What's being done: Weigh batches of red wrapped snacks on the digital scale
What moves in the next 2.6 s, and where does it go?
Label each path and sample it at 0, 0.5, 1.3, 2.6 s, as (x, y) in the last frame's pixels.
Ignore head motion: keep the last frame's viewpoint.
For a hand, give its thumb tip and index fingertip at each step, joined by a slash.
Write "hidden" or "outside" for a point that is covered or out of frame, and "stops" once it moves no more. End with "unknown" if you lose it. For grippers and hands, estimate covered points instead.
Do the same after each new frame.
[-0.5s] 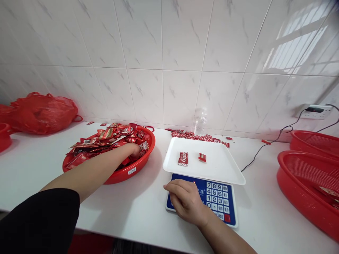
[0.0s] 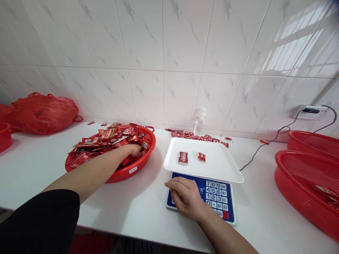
red snack packet with white label: hidden hidden (188, 135) (181, 145)

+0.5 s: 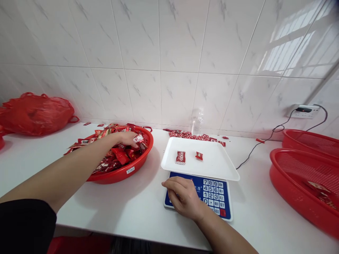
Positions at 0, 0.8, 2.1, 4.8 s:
plain red square snack packet: hidden (189, 149) (195, 150) (198, 150)
red snack packet with white label: hidden (184, 134) (177, 144) (178, 144)

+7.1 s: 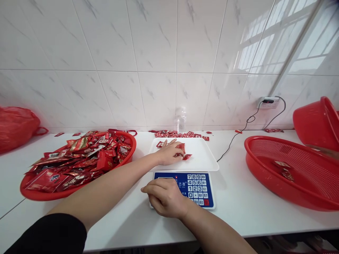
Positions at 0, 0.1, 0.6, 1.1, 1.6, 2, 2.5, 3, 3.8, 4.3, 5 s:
plain red square snack packet: (181, 147) (181, 147) (181, 147) (173, 147) hidden hidden hidden hidden (195, 147) (253, 138) hidden
red snack packet with white label: (160, 145) (160, 145) (160, 145) (160, 145) (160, 145) (158, 145) (165, 150) (162, 151) stops
left hand: (184, 158)/(184, 157) (179, 152)/(181, 151) (133, 160)/(133, 154) (134, 163)/(137, 159) (136, 164)/(140, 161) (135, 163)/(139, 160) (137, 163)/(141, 160) (138, 164)/(142, 161) (139, 162)/(143, 161) (141, 161)/(144, 160) (139, 162)/(142, 161)
right hand: (153, 194)/(141, 192) (153, 193)/(141, 192) (178, 160)/(173, 154) (177, 153)/(174, 151) (162, 155)/(163, 153) (157, 148)/(158, 146) (172, 150)/(172, 145) (170, 162)/(169, 149) (191, 135)/(194, 133) (257, 124)/(259, 125) (187, 153)/(188, 140)

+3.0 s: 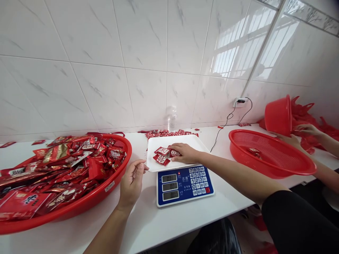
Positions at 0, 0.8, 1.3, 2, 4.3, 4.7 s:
plain red square snack packet: hidden (194, 142) (237, 131) hidden hidden hidden
right hand: (171, 161)/(168, 148) (189, 133)/(190, 130) (240, 119)/(241, 120) (188, 149)/(185, 138) (171, 206)/(160, 209) (170, 208)/(160, 212)

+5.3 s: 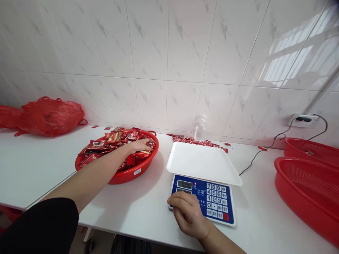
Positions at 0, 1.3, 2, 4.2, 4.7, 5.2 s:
red and gold snack packet: (143, 152) (181, 157) stops
left hand: (154, 150)/(154, 143) (148, 152)/(149, 145) (148, 146)/(148, 142) unknown
right hand: (177, 206)/(168, 204) (177, 207)/(167, 205) (177, 206)/(167, 204) (171, 220)/(161, 217) (171, 219)/(163, 215) (172, 217)/(162, 214)

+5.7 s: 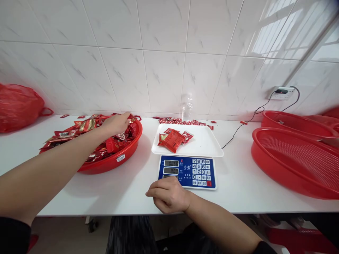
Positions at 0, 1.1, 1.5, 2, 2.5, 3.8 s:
red and gold snack packet: (163, 140) (163, 140) (163, 140) (160, 140) (231, 117) hidden
large bright red snack packet: (173, 140) (173, 140) (170, 144) (169, 144) (237, 119) hidden
dark red snack packet with gold print: (130, 119) (140, 131) (136, 136) (139, 138) (141, 137) (157, 146)
left hand: (129, 121)/(129, 120) (135, 132)/(142, 134) (131, 137)/(134, 136) (135, 138)/(138, 136) (138, 137)/(140, 135) (154, 152)/(155, 144)
right hand: (157, 197)/(146, 197) (163, 169)/(158, 159) (158, 141)/(162, 130) (161, 139)/(164, 137) (235, 110)/(235, 112) (160, 148)/(159, 145)

